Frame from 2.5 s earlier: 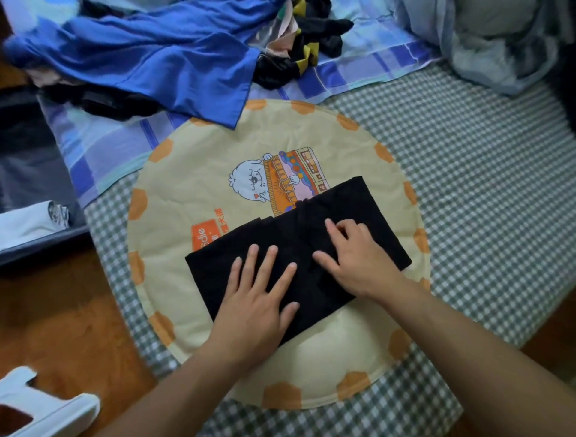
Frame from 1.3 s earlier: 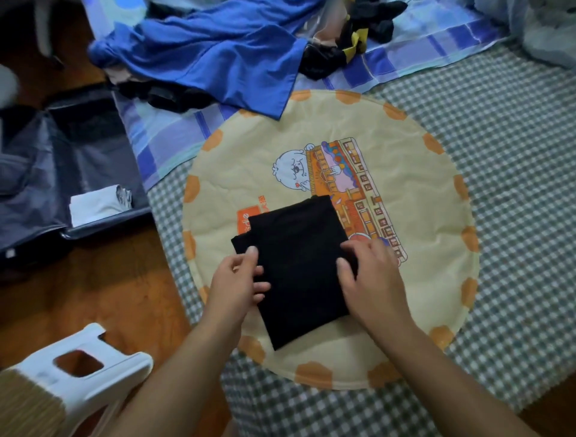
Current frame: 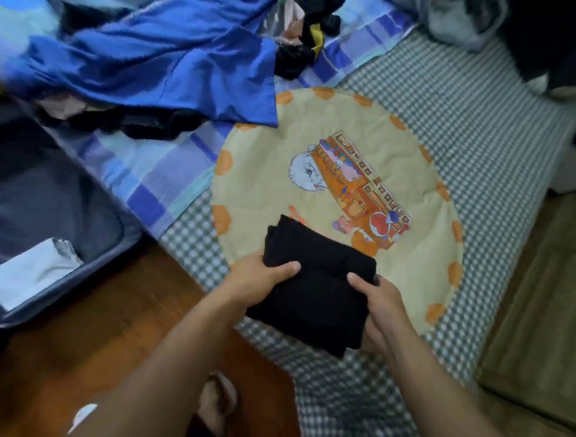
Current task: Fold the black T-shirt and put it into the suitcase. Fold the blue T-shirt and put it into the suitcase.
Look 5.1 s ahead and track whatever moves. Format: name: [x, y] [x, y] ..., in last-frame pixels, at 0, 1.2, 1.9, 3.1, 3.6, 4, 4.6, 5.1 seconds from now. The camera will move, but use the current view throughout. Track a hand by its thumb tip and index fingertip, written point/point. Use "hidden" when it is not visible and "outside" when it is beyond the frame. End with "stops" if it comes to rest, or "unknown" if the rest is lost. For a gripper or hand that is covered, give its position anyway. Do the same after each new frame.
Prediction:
black T-shirt: [315, 285] [23, 192] [90, 220] [87, 230] stops
blue printed T-shirt: [171, 61] [171, 61] [171, 61] [171, 61] [188, 34] outside outside [435, 123]
left hand: [302, 264]/[294, 265] [1, 198]/[6, 195] [64, 222]/[63, 222] outside outside [3, 62]/outside unknown
right hand: [343, 277]/[346, 270] [32, 207]/[38, 208] [75, 221]/[66, 201] [11, 132]/[24, 124] [120, 78]/[124, 88] unknown

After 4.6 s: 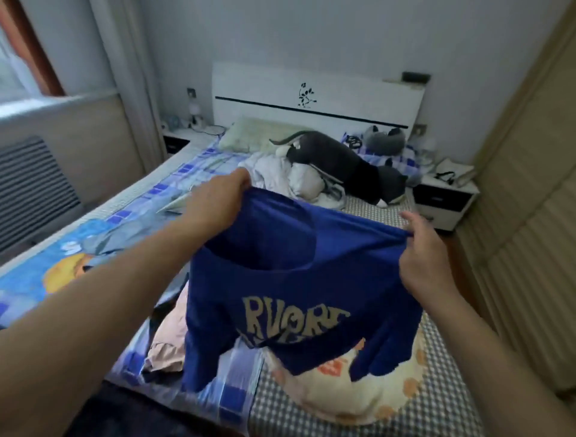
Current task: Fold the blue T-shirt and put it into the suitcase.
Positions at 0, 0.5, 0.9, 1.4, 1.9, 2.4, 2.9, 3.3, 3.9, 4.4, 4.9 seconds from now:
blue printed T-shirt: [301, 288] [365, 291] [379, 309] [404, 325] [448, 334] [466, 350] [469, 362] [471, 369] [445, 314] [428, 360] [411, 372]
left hand: [234, 186]/[242, 183] [358, 338]/[359, 306] [325, 343]/[332, 335] [332, 310]/[336, 307] [424, 305]/[414, 296] [444, 333]/[440, 310] [450, 307]/[461, 309] [467, 305]/[471, 311] [314, 348]/[312, 347] [305, 363]/[310, 348] [291, 371]/[287, 360]
right hand: [408, 239]/[391, 217] [398, 249]/[386, 256] [423, 255]/[410, 254] [438, 294]/[435, 279] [445, 283]/[437, 307] [460, 278]/[454, 302] [466, 300]/[457, 303] [465, 318]/[459, 321] [569, 261]/[560, 250] [559, 370]/[555, 360] [575, 424]/[562, 404]

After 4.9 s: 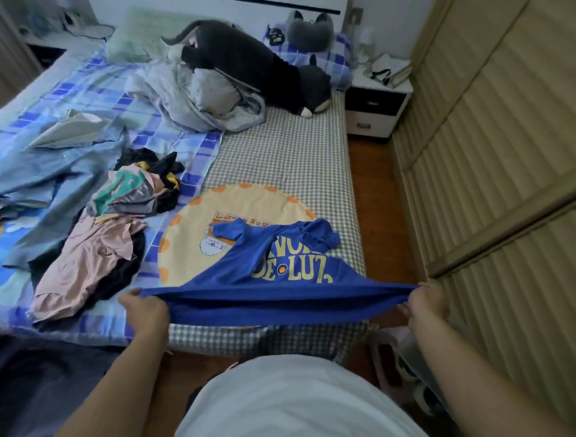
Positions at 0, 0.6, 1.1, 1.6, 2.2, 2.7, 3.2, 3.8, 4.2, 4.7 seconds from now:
blue printed T-shirt: [279, 281] [253, 297] [252, 276] outside [212, 221] [210, 246] [214, 243] [230, 240] [233, 245] [235, 242]
left hand: [150, 302]/[147, 292] [110, 327]/[125, 307] [124, 227]/[130, 220] outside [93, 255]/[99, 243] [72, 295]/[84, 282] [172, 313]/[170, 319] [293, 333]/[293, 336] [286, 331]/[278, 329] [255, 352]/[262, 347]
right hand: [419, 297]/[414, 283] [378, 392]/[372, 382] [359, 294]/[355, 285] outside [312, 288]/[307, 273] [293, 330]/[289, 322] [330, 293]/[328, 300] [296, 219]/[301, 211] [337, 225]/[335, 222] [322, 213]/[328, 217]

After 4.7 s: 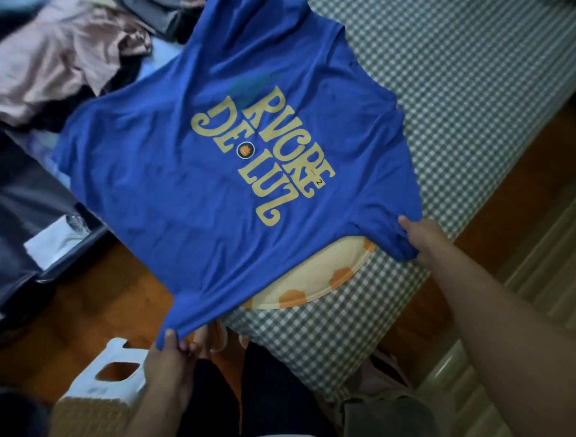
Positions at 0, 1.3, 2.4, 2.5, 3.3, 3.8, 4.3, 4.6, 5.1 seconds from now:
blue printed T-shirt: [241, 171] hidden [209, 132] [211, 135] [251, 152] [262, 142] [264, 150] stops

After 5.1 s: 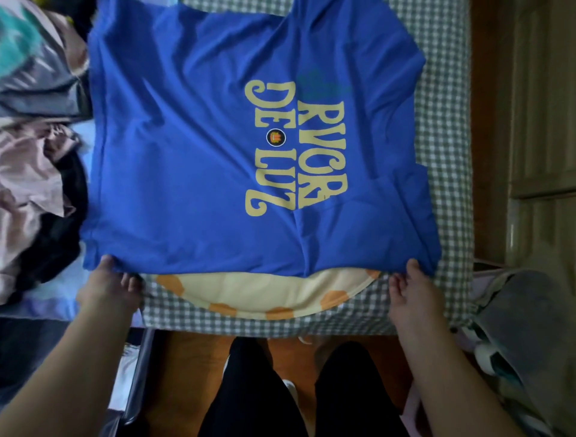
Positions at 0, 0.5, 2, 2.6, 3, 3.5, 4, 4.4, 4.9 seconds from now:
blue printed T-shirt: [256, 149] [259, 155] [249, 156] [251, 160] [250, 158] [249, 158] [266, 153] [265, 155] [277, 209]
left hand: [117, 260]/[117, 266] [105, 298]/[102, 301] [428, 257]/[431, 247] [443, 251]/[436, 251] [444, 209]/[450, 194] [459, 192]/[456, 179] [191, 297]/[198, 295] [112, 271]/[115, 270] [115, 360]/[120, 354]
right hand: [405, 258]/[403, 260] [416, 280]/[425, 262] [410, 97]/[403, 98] [437, 62]/[440, 60] [420, 112]/[418, 110] [432, 109]/[439, 102] [410, 279]/[408, 291] [406, 267]/[411, 268] [447, 335]/[447, 332]

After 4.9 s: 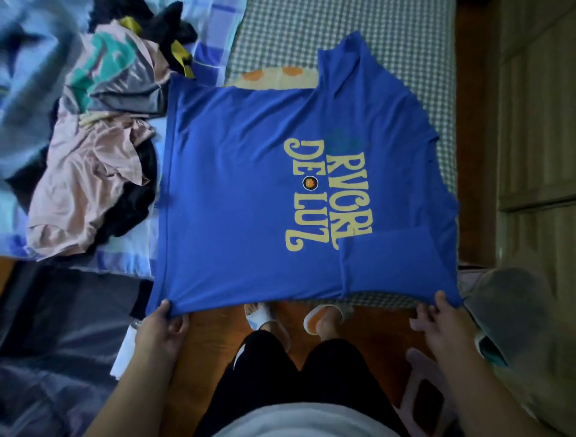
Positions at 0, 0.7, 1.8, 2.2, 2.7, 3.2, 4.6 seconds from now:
blue printed T-shirt: [301, 194] [301, 163] [314, 192] [313, 195] [316, 192] [310, 196] [303, 201]
left hand: [170, 300]/[171, 299] [146, 170]/[157, 164] [200, 228]/[186, 215] [181, 205]/[172, 202] [332, 94]/[326, 84] [325, 84]/[321, 83] [285, 114]/[280, 117]
right hand: [435, 292]/[436, 294] [449, 142]/[448, 147] [359, 204]/[366, 190] [335, 189]/[336, 173] [385, 79]/[380, 66] [360, 65]/[359, 67] [376, 110]/[376, 111]

